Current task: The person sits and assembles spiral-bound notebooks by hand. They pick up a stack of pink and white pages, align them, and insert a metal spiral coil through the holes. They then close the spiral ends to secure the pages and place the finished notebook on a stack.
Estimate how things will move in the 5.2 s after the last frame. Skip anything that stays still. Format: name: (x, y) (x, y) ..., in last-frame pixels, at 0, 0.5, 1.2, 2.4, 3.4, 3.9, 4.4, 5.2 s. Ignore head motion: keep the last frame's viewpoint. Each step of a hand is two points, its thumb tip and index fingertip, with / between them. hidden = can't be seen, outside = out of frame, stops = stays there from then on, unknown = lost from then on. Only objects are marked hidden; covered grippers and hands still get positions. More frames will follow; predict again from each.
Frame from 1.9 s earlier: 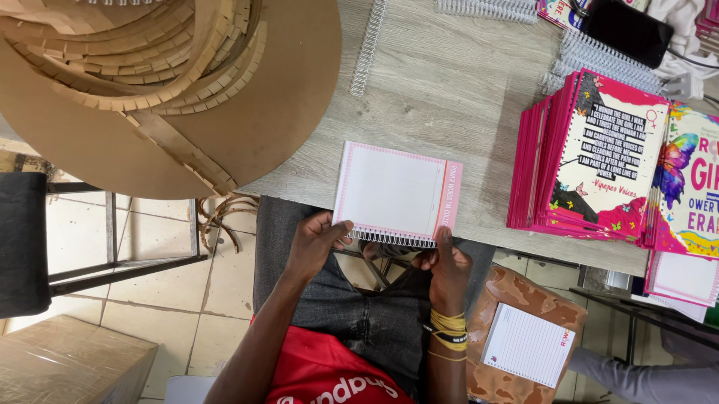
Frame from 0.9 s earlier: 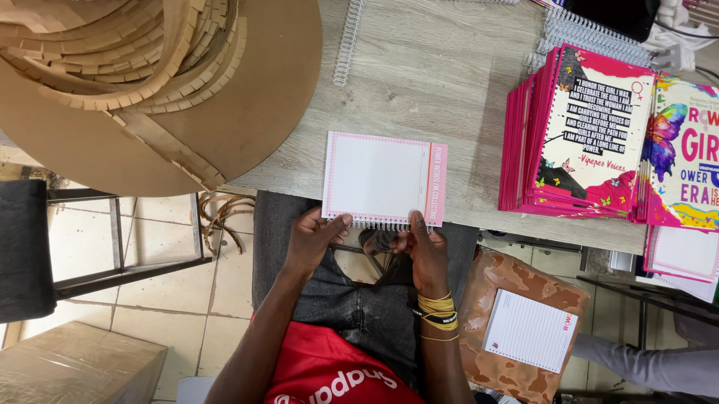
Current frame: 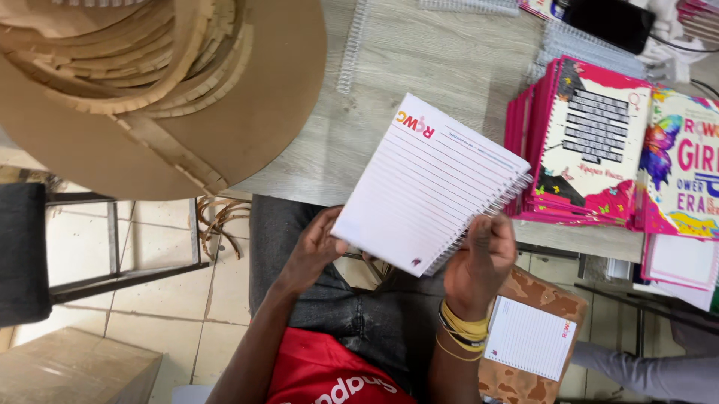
pink and white pages with spiral coil: (429, 185) (381, 201) (379, 201) (363, 203) (364, 202) stops
left hand: (350, 247)/(351, 212) (350, 246)/(351, 241) (342, 237)/(345, 244) (326, 217)/(334, 222) (325, 223)/(332, 222) (324, 222)/(331, 222) (325, 220)/(331, 221) (331, 224)/(339, 219)
right hand: (490, 226)/(487, 224) (427, 234)/(427, 236) (416, 243)/(418, 246) (411, 240)/(410, 240) (416, 242)/(409, 247) (417, 242)/(404, 244) (417, 243)/(403, 245) (404, 254)/(409, 239)

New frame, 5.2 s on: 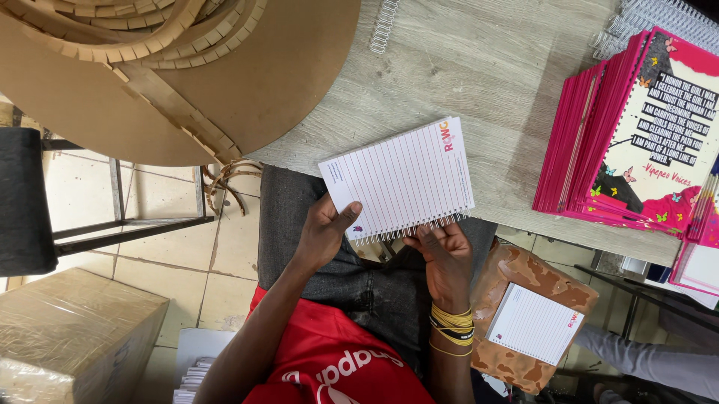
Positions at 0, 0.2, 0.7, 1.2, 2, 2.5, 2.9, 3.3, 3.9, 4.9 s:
pink and white pages with spiral coil: (397, 182) (394, 183) (450, 182) (408, 159) (431, 117) stops
pink cover with quote: (663, 129) (663, 129) (663, 129) (663, 129) (663, 129) (663, 129) (659, 131) (654, 131) (665, 128) (619, 189)
butterfly Girl Power cover: (711, 208) (711, 208) (711, 208) (711, 208) (711, 208) outside outside outside outside outside
left hand: (357, 206)/(365, 200) (355, 209)/(362, 203) (377, 229)/(384, 209) (374, 226)/(383, 217) (466, 257)/(473, 269) (641, 270)/(647, 269) (595, 204)/(634, 197) (592, 205)/(620, 204) (624, 145)/(575, 148) (552, 211)/(522, 231)
right hand: (427, 239)/(433, 223) (428, 242)/(436, 220) (505, 217)/(507, 200) (401, 225)/(381, 211) (568, 268)/(555, 262) (705, 250)/outside (695, 276)/(702, 266) (689, 298)/(695, 282) (650, 291)/(659, 278) (578, 299)/(527, 284)

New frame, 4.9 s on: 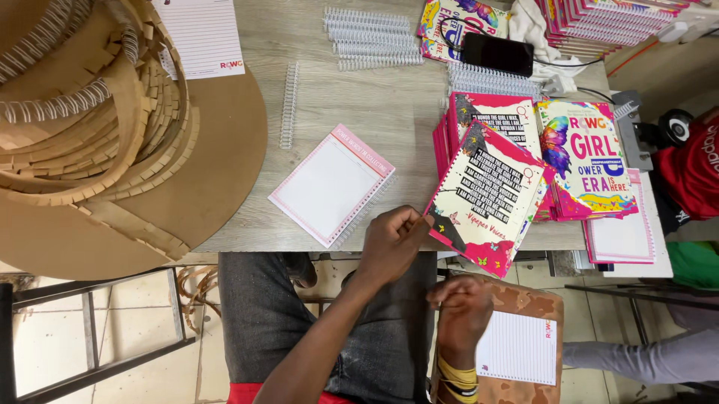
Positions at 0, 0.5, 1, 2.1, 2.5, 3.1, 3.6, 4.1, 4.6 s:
pink and white pages with spiral coil: (333, 186) (333, 186) (333, 186) (333, 186) (337, 201) (292, 229) (292, 224) stops
pink cover with quote: (486, 198) (443, 208) (347, 193) (489, 195) (486, 201) (420, 229) (395, 239) (393, 234) (403, 235)
butterfly Girl Power cover: (543, 191) (481, 122) (348, 185) (475, 164) (477, 175) hidden hidden hidden hidden
left hand: (431, 225)/(416, 248) (388, 225)/(377, 186) (295, 211)/(287, 194) (344, 278)/(340, 256) (348, 273)/(357, 295) (325, 282)/(345, 296) (328, 270)/(336, 272) (329, 273)/(336, 273) (333, 278)/(339, 280)
right hand: (492, 295)/(451, 296) (460, 279)/(460, 271) (381, 211)/(382, 192) (469, 215)/(484, 197) (466, 212)/(483, 191) (441, 261)/(444, 250) (416, 261)/(415, 254) (413, 255)/(409, 249) (428, 259)/(423, 253)

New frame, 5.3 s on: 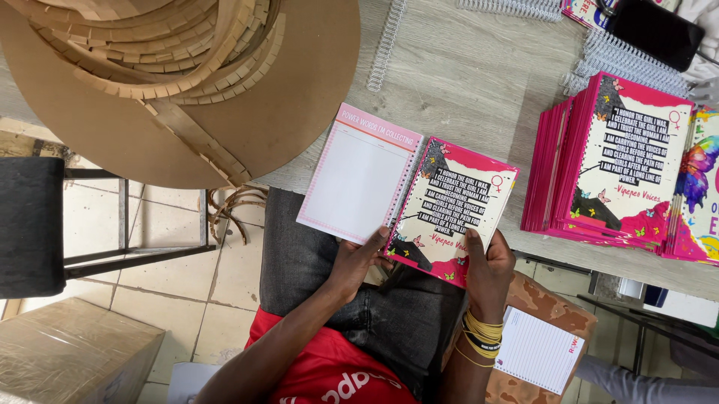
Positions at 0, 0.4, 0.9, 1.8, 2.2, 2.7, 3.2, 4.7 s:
pink and white pages with spiral coil: (361, 176) (360, 174) (358, 174) (425, 192) (423, 226) (414, 231) (400, 246) outside
pink cover with quote: (451, 212) (448, 211) (446, 210) (386, 158) hidden hidden hidden hidden
left hand: (384, 243)/(387, 240) (387, 238)/(388, 236) (393, 232)/(384, 219) (426, 284)/(430, 258) (399, 305)/(377, 329) (368, 240)/(379, 227) (360, 246)/(367, 239) unknown
right hand: (476, 237)/(469, 240) (472, 234)/(474, 226) (470, 235)/(487, 212) (436, 281)/(423, 281) (455, 280)/(455, 272) (439, 283)/(434, 274) (423, 290)/(429, 302) (701, 326)/(715, 323)

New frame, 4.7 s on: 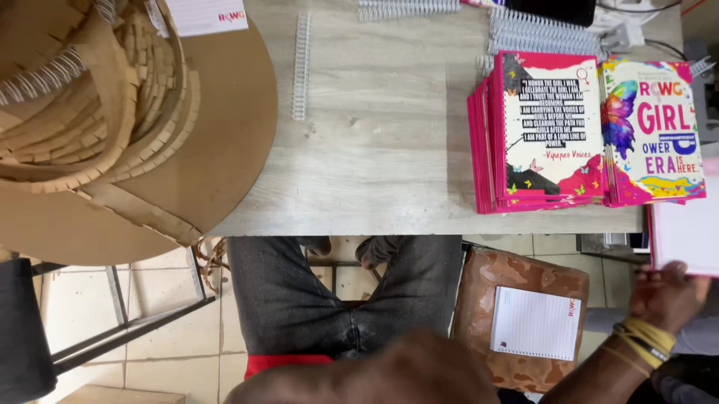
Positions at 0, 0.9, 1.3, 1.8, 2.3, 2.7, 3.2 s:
pink and white pages with spiral coil: (688, 230) (640, 230) stops
unbound stack of lined pages: (535, 323) (526, 329) (534, 332) (531, 311) (398, 265) (353, 282) (421, 219)
right hand: (668, 271)/(680, 265) (501, 301)/(525, 297) (488, 316)/(521, 318) (585, 355)/(568, 304) (491, 314)/(487, 293) (428, 283)/(411, 274) (420, 231)/(424, 204)

